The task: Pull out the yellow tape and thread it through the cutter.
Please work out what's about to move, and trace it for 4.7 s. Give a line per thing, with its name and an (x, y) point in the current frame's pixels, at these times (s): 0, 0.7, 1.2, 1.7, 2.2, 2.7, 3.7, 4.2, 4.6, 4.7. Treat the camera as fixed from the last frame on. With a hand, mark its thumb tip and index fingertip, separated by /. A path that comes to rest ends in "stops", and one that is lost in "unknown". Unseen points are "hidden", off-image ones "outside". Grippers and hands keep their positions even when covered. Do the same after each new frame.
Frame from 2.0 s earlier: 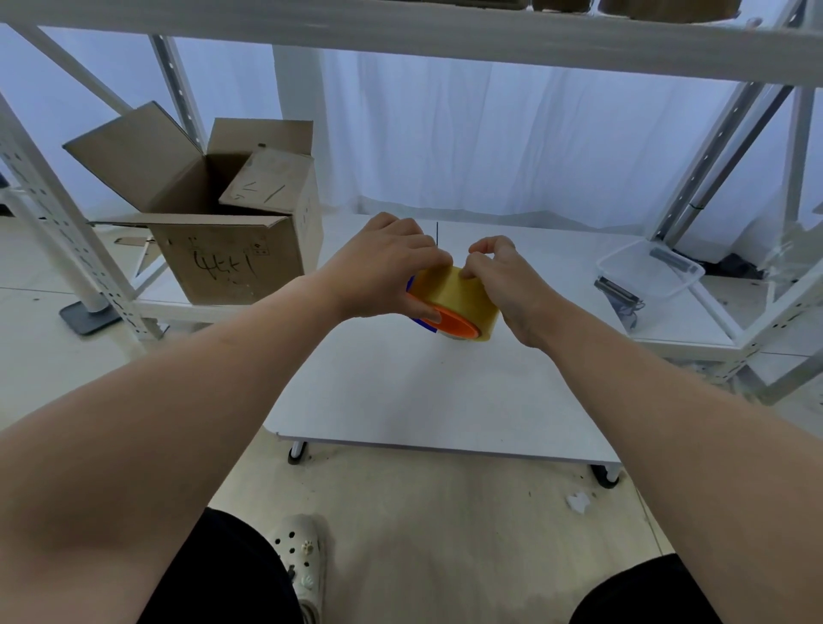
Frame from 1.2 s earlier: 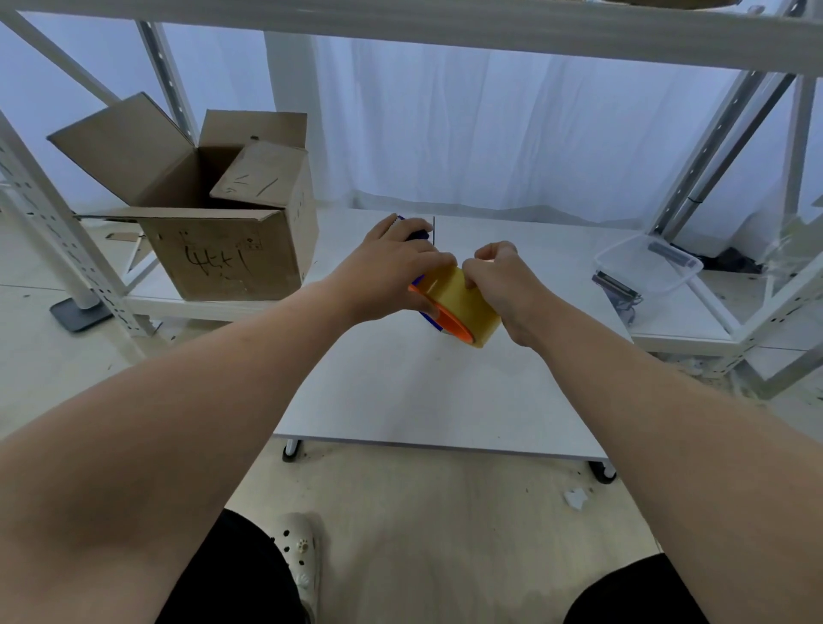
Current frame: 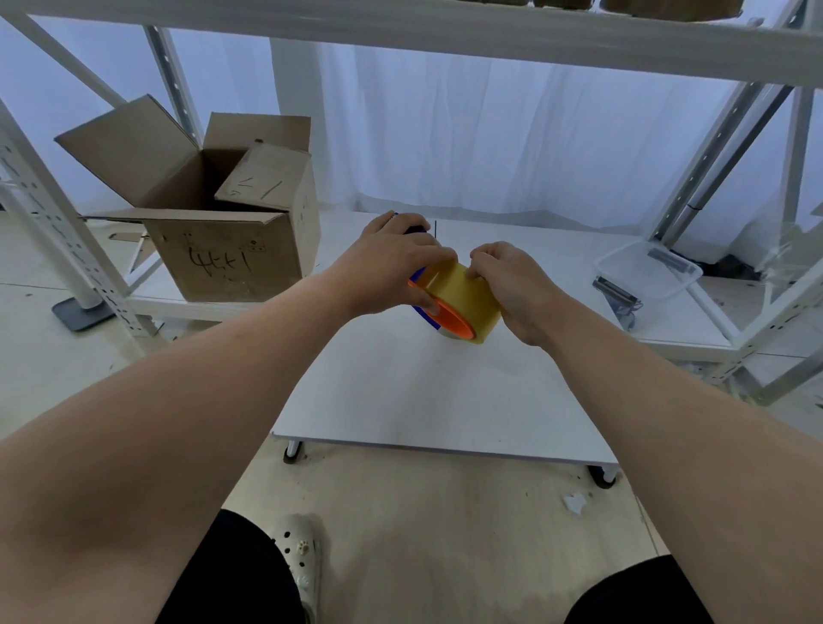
right hand: (469, 262)/(467, 252) (477, 267)/(467, 252) (459, 279)/(466, 251) (458, 283)/(468, 257) (461, 285)/(471, 260) (458, 287)/(465, 259) (459, 283)/(463, 256) (463, 285)/(465, 259) (461, 280)/(463, 262) (471, 284)/(469, 260)

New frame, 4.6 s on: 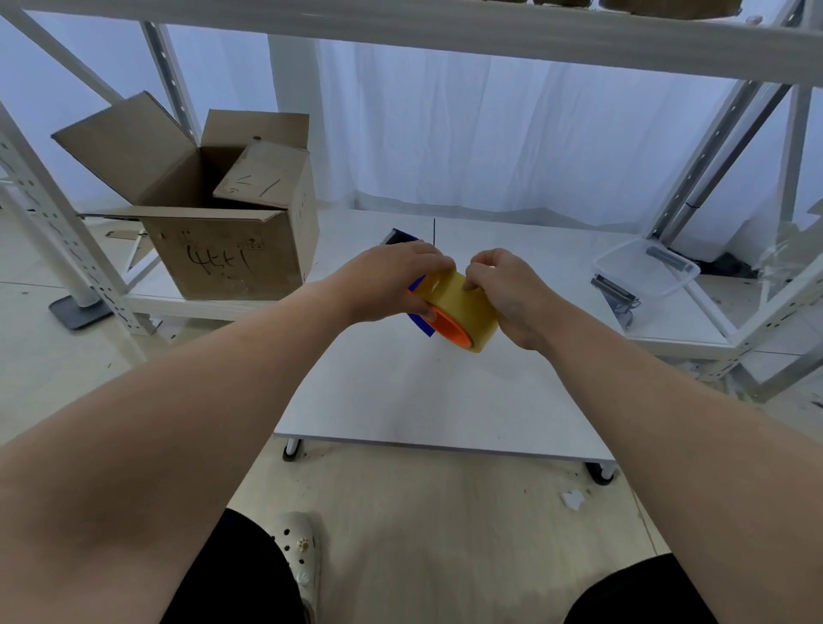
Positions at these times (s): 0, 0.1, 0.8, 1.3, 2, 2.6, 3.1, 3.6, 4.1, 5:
yellow tape roll: (459, 311) (459, 310) (459, 308) (459, 308) (462, 315) (454, 314) (458, 271) (433, 258) (474, 270) (463, 292)
orange and blue tape cutter: (431, 319) (430, 318) (431, 313) (431, 312) (436, 323) (429, 332) (440, 242) (470, 235) (510, 221) (508, 240)
left hand: (439, 309)/(456, 265) (441, 308)/(458, 263) (443, 304)/(460, 260) (442, 305)/(459, 258) (442, 313)/(460, 266) (439, 301)/(448, 262) (470, 235)/(466, 268) (424, 240)/(427, 234) (449, 236)/(461, 254) (448, 258)/(444, 251)
right hand: (461, 278)/(463, 260) (470, 282)/(469, 258) (478, 284)/(471, 256) (478, 287)/(473, 256) (452, 289)/(460, 258) (440, 309)/(456, 267) (435, 293)/(476, 205) (500, 239)/(491, 278) (510, 218)/(493, 246) (502, 242)/(496, 261)

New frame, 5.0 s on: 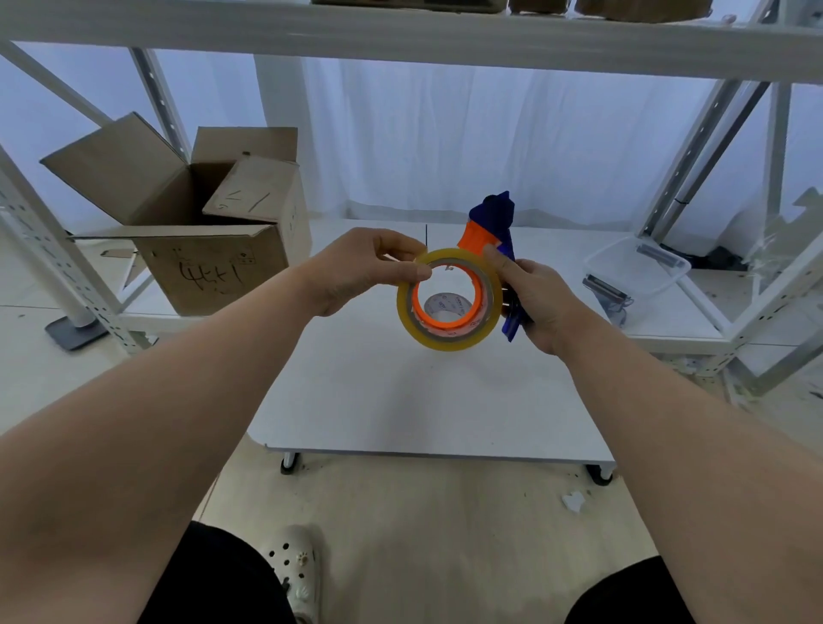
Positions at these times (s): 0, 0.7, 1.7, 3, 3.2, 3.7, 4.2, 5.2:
yellow tape roll: (449, 300) (448, 306) (443, 310) (440, 310) (437, 312) (446, 306) (451, 315) (442, 317)
orange and blue tape cutter: (491, 247) (500, 263) (468, 273) (468, 277) (469, 282) (486, 281) (486, 289) (470, 290)
left hand: (431, 268)/(427, 260) (437, 262)/(428, 257) (409, 293)/(404, 300) (410, 298)/(408, 306) (406, 295)/(403, 303) (409, 284)/(404, 288) (413, 293)/(424, 296) (414, 299)/(410, 304)
right hand: (484, 250)/(481, 267) (470, 310)/(479, 257) (452, 318)/(467, 269) (457, 322)/(469, 266) (456, 325)/(467, 267) (473, 322)/(483, 257) (477, 330)/(482, 270) (462, 330)/(469, 273)

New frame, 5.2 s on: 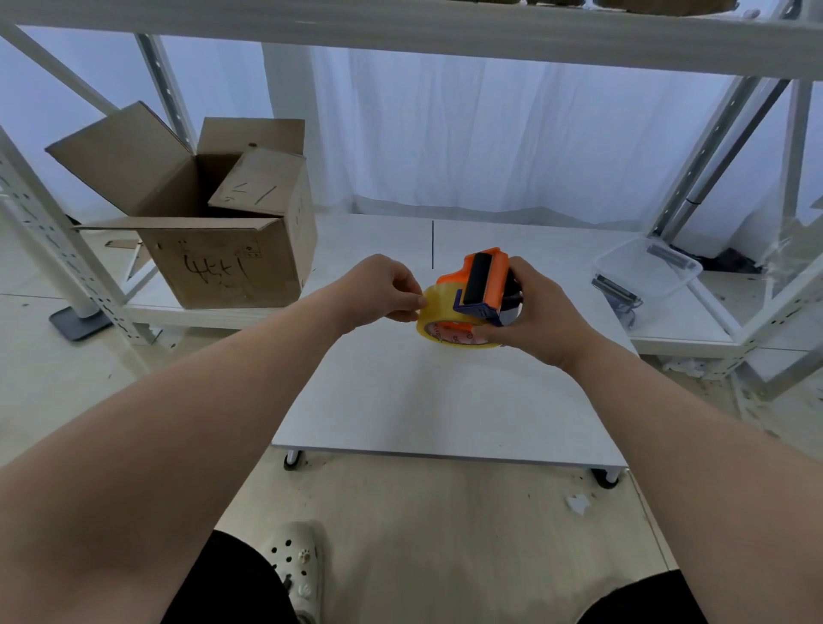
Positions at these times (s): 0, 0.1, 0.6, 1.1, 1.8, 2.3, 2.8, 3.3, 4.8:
yellow tape roll: (453, 316) (450, 316) (454, 314) (439, 320) (438, 339) (433, 378) (428, 378) (431, 380) (431, 387)
orange and blue tape cutter: (482, 289) (482, 290) (502, 290) (480, 290) (481, 303) (457, 327) (450, 336) (459, 343) (463, 347)
left hand: (424, 298)/(420, 303) (419, 293)/(417, 300) (407, 278)/(408, 285) (428, 268)/(427, 275) (427, 278)/(429, 292) (436, 327)/(443, 330) (442, 319)/(442, 319) (460, 346)/(424, 315) (469, 362)/(443, 330)
right hand: (473, 330)/(481, 272) (469, 330)/(482, 272) (477, 333)/(494, 270) (457, 336)/(475, 272) (468, 349)/(462, 284) (446, 343)/(441, 291) (431, 346)/(444, 331) (452, 322)/(454, 330) (465, 296)/(472, 303)

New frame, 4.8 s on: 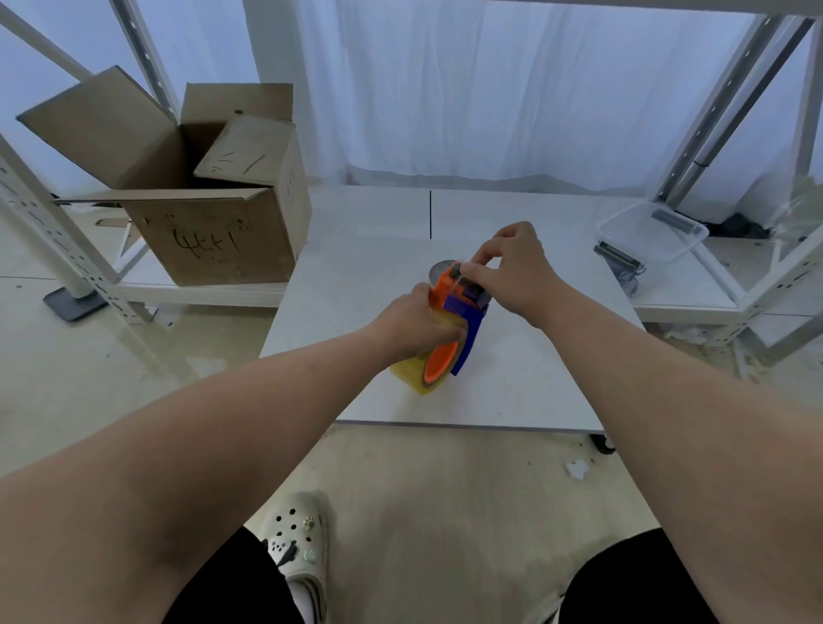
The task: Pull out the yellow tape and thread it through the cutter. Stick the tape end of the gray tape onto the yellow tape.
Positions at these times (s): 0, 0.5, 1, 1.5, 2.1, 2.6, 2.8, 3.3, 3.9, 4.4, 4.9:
yellow tape roll: (428, 356) (427, 352) (422, 351) (405, 359) (423, 354) (420, 356) (425, 348) (428, 344) (434, 344) (444, 369) (437, 361)
orange and blue tape cutter: (460, 315) (454, 306) (456, 321) (445, 340) (460, 345) (456, 346) (466, 340) (467, 338) (473, 345) (486, 369) (474, 355)
left hand: (467, 331)/(440, 298) (479, 309)/(433, 289) (451, 333)/(430, 306) (453, 338)/(418, 313) (446, 346)/(430, 321) (445, 342)/(423, 321) (452, 333)/(424, 309) (453, 344)/(425, 311) (455, 331)/(426, 299) (470, 358)/(440, 317) (449, 305)/(425, 319)
right hand: (461, 262)/(470, 269) (460, 252)/(461, 260) (466, 253)/(473, 270) (473, 273)/(495, 290) (484, 260)/(501, 272) (459, 258)/(476, 268) (454, 249)/(469, 262) (493, 285)/(506, 300) (475, 250)/(486, 263) (471, 268)/(484, 282) (481, 266)/(491, 277)

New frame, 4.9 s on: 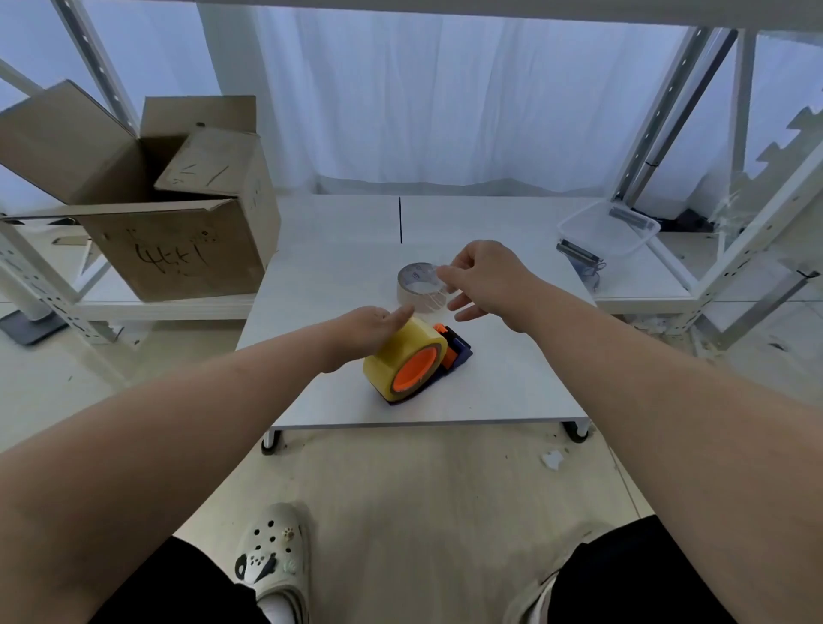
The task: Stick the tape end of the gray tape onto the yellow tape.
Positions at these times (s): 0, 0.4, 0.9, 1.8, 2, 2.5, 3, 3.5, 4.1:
yellow tape roll: (405, 360) (408, 351) (424, 352) (419, 375) (395, 395) (438, 386) (394, 392) (393, 388) (378, 351)
orange and blue tape cutter: (442, 352) (433, 355) (397, 348) (390, 322) (420, 339) (405, 351) (443, 382) (440, 388) (421, 365)
left hand: (415, 305)/(394, 321) (395, 313)/(395, 328) (403, 312)/(399, 325) (386, 276)/(390, 288) (406, 296)/(409, 311) (417, 317)/(425, 329) (425, 324)/(426, 338) (422, 322)/(421, 338) (391, 279)/(385, 312)
right hand: (441, 265)/(451, 275) (447, 260)/(454, 266) (439, 255)/(446, 259) (412, 269)/(424, 273) (398, 280)/(411, 283) (404, 292)/(411, 295) (399, 278)/(408, 282) (404, 281)/(411, 284) (403, 264)/(413, 274)

